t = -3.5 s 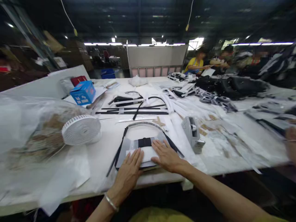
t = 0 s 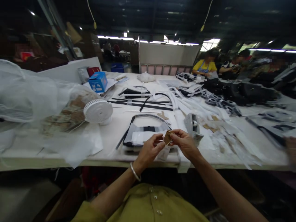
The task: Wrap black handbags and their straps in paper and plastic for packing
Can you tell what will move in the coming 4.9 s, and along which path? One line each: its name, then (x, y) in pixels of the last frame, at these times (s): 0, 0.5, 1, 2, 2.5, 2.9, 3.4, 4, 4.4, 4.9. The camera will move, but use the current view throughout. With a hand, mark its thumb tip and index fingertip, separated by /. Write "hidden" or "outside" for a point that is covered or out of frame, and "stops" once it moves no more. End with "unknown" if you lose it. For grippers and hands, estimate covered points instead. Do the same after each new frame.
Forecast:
black handbag in protective wrapping: (144, 136) (144, 136) (144, 136) (144, 136) (144, 136) (144, 136) (145, 135) (149, 139) (148, 139) (145, 137)
hang tag with string: (166, 139) (153, 138) (150, 139) (147, 148) (147, 142) (147, 154) (145, 144) (145, 130) (142, 130) (133, 128)
left hand: (165, 143)/(165, 136) (148, 132)/(150, 136) (151, 133)/(148, 135) (144, 140)/(146, 141) (143, 145)/(146, 136) (152, 143)/(156, 149) (129, 124)/(132, 125) (131, 124)/(134, 122) (130, 124)/(132, 126) (125, 121)/(125, 124)
right hand: (171, 134)/(171, 133) (156, 138)/(155, 135) (150, 135)/(150, 135) (152, 131)/(154, 133) (151, 128)/(151, 131) (148, 133)/(150, 137) (138, 121)/(139, 124) (133, 125)/(135, 123) (133, 125)/(134, 124) (130, 121)/(131, 119)

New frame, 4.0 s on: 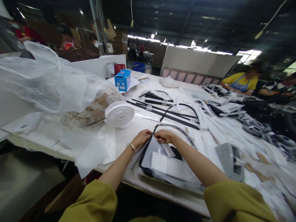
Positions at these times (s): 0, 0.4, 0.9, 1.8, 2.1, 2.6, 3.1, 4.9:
black handbag in protective wrapping: (169, 162) (169, 161) (168, 160) (168, 160) (168, 160) (168, 161) (173, 162) (170, 142)
hang tag with string: (168, 150) (165, 149) (155, 144) (146, 136) (144, 134) (142, 145) hidden hidden
left hand: (151, 136)/(153, 134) (150, 136)/(151, 138) (146, 133)/(145, 136) (147, 133)/(149, 132) (144, 134)/(144, 132) (138, 146)/(139, 148) unknown
right hand: (153, 138)/(156, 137) (153, 137)/(155, 137) (152, 133)/(152, 131) (146, 137)/(146, 133) (146, 134)/(145, 134) (170, 155)/(167, 147) (211, 193)/(208, 178) (294, 160)/(287, 154)

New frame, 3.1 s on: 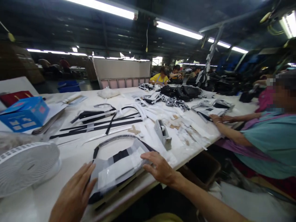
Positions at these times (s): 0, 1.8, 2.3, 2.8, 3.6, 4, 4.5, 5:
black handbag in protective wrapping: (121, 166) (121, 149) (121, 149) (120, 155) (119, 167) (114, 170) (121, 169) (116, 173)
coiled black strap in wrapping: (184, 107) (185, 107) (182, 106) (162, 102) (91, 156) (98, 153) (105, 152) (105, 152)
right hand: (144, 167)/(140, 158) (185, 111)/(183, 110) (184, 108)/(182, 109) (163, 99)/(163, 101) (105, 149)/(102, 149) (99, 153)/(104, 151) (101, 147)/(101, 149) (97, 146)/(95, 149)

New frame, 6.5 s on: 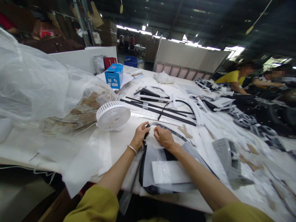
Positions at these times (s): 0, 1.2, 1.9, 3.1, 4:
left hand: (152, 129)/(150, 123) (149, 124)/(151, 125) (144, 127)/(146, 127) (142, 135)/(143, 136) (138, 146)/(139, 149)
right hand: (155, 132)/(154, 132) (148, 132)/(146, 129) (149, 132)/(149, 128) (147, 134)/(151, 130) (174, 127)/(174, 127)

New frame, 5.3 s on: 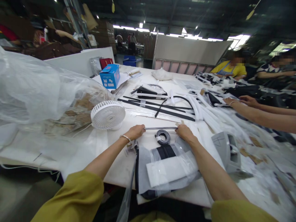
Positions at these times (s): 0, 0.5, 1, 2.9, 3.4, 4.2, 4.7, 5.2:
coiled black strap in wrapping: (162, 137) (162, 137) (162, 137) (152, 135) stops
crossed brown paper strips: (183, 127) (183, 127) (183, 127) hidden (184, 125) (185, 126) (189, 132) (190, 134)
left hand: (146, 131)/(146, 132) (140, 135)/(142, 136) (144, 133)/(145, 126) (148, 130)/(148, 129) stops
right hand: (177, 130)/(178, 130) (169, 127)/(168, 127) (161, 137)/(153, 134) (179, 127)/(180, 124) (183, 125)/(180, 121) (186, 131)/(181, 119) (186, 132)/(178, 120) (186, 127)/(184, 126)

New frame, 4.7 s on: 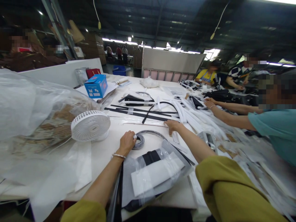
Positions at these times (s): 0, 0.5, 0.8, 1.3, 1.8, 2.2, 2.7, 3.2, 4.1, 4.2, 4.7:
crossed brown paper strips: (175, 136) (176, 138) (175, 138) (161, 131) hidden hidden hidden hidden hidden hidden hidden
right hand: (172, 135)/(164, 125) (171, 131)/(170, 130) (171, 132)/(170, 129) (157, 127)/(158, 128) (145, 141)/(145, 145) (141, 139)/(140, 143) (140, 145)/(139, 147) (136, 142)/(136, 142) (136, 126)/(140, 129) (132, 130)/(138, 132) (133, 134)/(134, 133)

